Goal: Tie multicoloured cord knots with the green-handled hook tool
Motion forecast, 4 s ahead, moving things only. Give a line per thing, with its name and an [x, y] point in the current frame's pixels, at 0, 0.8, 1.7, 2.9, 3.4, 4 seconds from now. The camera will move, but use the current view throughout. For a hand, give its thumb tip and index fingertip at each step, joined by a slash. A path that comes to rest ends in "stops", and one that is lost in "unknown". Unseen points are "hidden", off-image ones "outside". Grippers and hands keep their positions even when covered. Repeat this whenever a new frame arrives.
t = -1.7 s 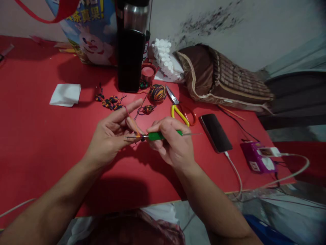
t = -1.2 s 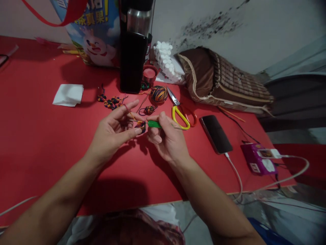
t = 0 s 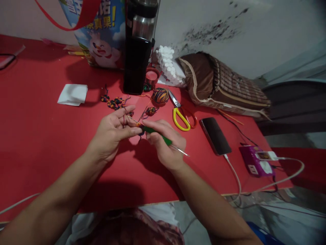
green-handled crochet hook: [157, 135] [169, 134] [176, 135] [158, 126] [158, 129] [157, 126]
small multicoloured knotted cord piece: [140, 129] [138, 129] [139, 138] [139, 125] stops
left hand: [148, 131]/[136, 107] [147, 130]/[137, 108] [145, 139]/[144, 111] [143, 123]/[131, 99] [148, 128]/[136, 105] [147, 126]/[137, 106]
right hand: [149, 134]/[140, 121] [158, 128]/[150, 124] [166, 129]/[157, 130] [154, 117]/[145, 118] [157, 119]/[147, 119] [154, 119]/[146, 118]

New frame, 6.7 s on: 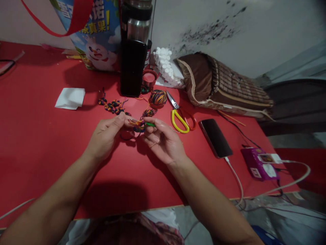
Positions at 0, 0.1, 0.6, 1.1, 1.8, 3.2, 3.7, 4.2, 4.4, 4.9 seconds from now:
green-handled crochet hook: [151, 125] [151, 125] [148, 125] [153, 135] [146, 139] [152, 132] [154, 131] stops
small multicoloured knotted cord piece: [139, 127] [138, 127] [136, 125] [135, 128] [135, 128] [136, 130] [132, 128] [132, 127] [133, 128] [135, 129]
left hand: [126, 113]/[136, 126] [129, 114]/[137, 123] [136, 126]/[138, 117] [138, 125]/[134, 114] [139, 126]/[133, 115] [139, 129]/[136, 115] [137, 128]/[135, 113] [135, 127]/[133, 112] [137, 127]/[133, 113] [137, 129]/[136, 114]
right hand: [153, 121]/[146, 118] [152, 121]/[145, 119] [149, 121]/[143, 118] [143, 130]/[138, 122] [138, 137]/[131, 123] [146, 128]/[141, 118] [148, 129]/[142, 121] [149, 127]/[143, 120] stops

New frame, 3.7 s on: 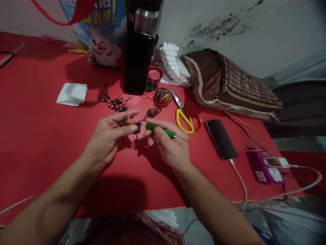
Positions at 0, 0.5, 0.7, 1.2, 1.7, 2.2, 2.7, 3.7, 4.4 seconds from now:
right hand: [154, 129]/[148, 120] [156, 127]/[149, 119] [156, 127]/[149, 119] [157, 127]/[149, 119] [158, 129]/[152, 120] [158, 129]/[152, 120] [157, 130]/[150, 120] [159, 132]/[154, 121] [158, 135]/[153, 122]

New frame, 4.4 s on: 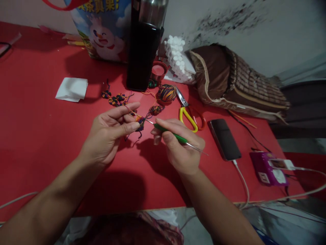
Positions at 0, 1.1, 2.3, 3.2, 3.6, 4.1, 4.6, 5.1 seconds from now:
green-handled crochet hook: [171, 134] [171, 138] [176, 140] [179, 139] [179, 141] [166, 127] [164, 127] [158, 138]
small multicoloured knotted cord piece: [140, 124] [136, 122] [131, 126] [130, 133] [130, 134] [139, 128] [139, 127] [140, 126]
left hand: [145, 124]/[141, 104] [142, 122]/[138, 102] [138, 123]/[137, 104] [138, 132]/[147, 116] [138, 134]/[148, 116] [147, 127]/[148, 107] [150, 125]/[143, 105] [148, 123]/[139, 101]
right hand: [162, 134]/[158, 121] [157, 136]/[153, 123] [160, 139]/[154, 128] [167, 140]/[161, 131] [167, 143]/[160, 133] [166, 122]/[157, 120] [161, 122]/[152, 119] [150, 134]/[145, 121]

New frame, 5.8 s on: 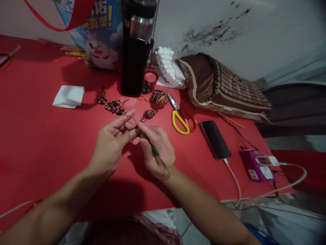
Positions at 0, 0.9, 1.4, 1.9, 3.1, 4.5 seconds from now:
green-handled crochet hook: [150, 143] [161, 139] [164, 141] [170, 144] [158, 133] [150, 140]
small multicoloured knotted cord piece: [137, 130] [128, 131] [123, 132] [121, 142] [133, 132] [136, 130]
left hand: [145, 128]/[138, 112] [137, 132]/[137, 111] [132, 137]/[137, 115] [124, 142]/[143, 128] [142, 135]/[142, 114] [142, 128]/[136, 113]
right hand: [142, 142]/[137, 121] [154, 137]/[143, 126] [156, 140]/[146, 128] [162, 145]/[150, 136] [155, 126]/[145, 125] [143, 137]/[136, 123]

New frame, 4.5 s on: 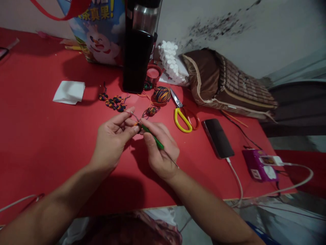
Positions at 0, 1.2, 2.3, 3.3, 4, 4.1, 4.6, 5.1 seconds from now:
green-handled crochet hook: [152, 137] [162, 135] [164, 130] [157, 137] [157, 136] [158, 136] [164, 139] [171, 140]
small multicoloured knotted cord piece: [138, 127] [125, 132] [134, 132] [133, 135] [131, 134] [129, 134] [124, 138] [119, 142]
left hand: [144, 125]/[138, 110] [132, 129]/[138, 111] [144, 131]/[142, 108] [142, 123]/[140, 109] [141, 123]/[140, 108] [140, 125]/[140, 108] [135, 129]/[140, 113] [129, 135]/[144, 123]
right hand: [145, 134]/[138, 120] [155, 133]/[144, 123] [161, 124]/[150, 120] [150, 136]/[140, 123] [150, 136]/[140, 122] [151, 134]/[141, 124] [155, 136]/[143, 128] [162, 138]/[149, 133]

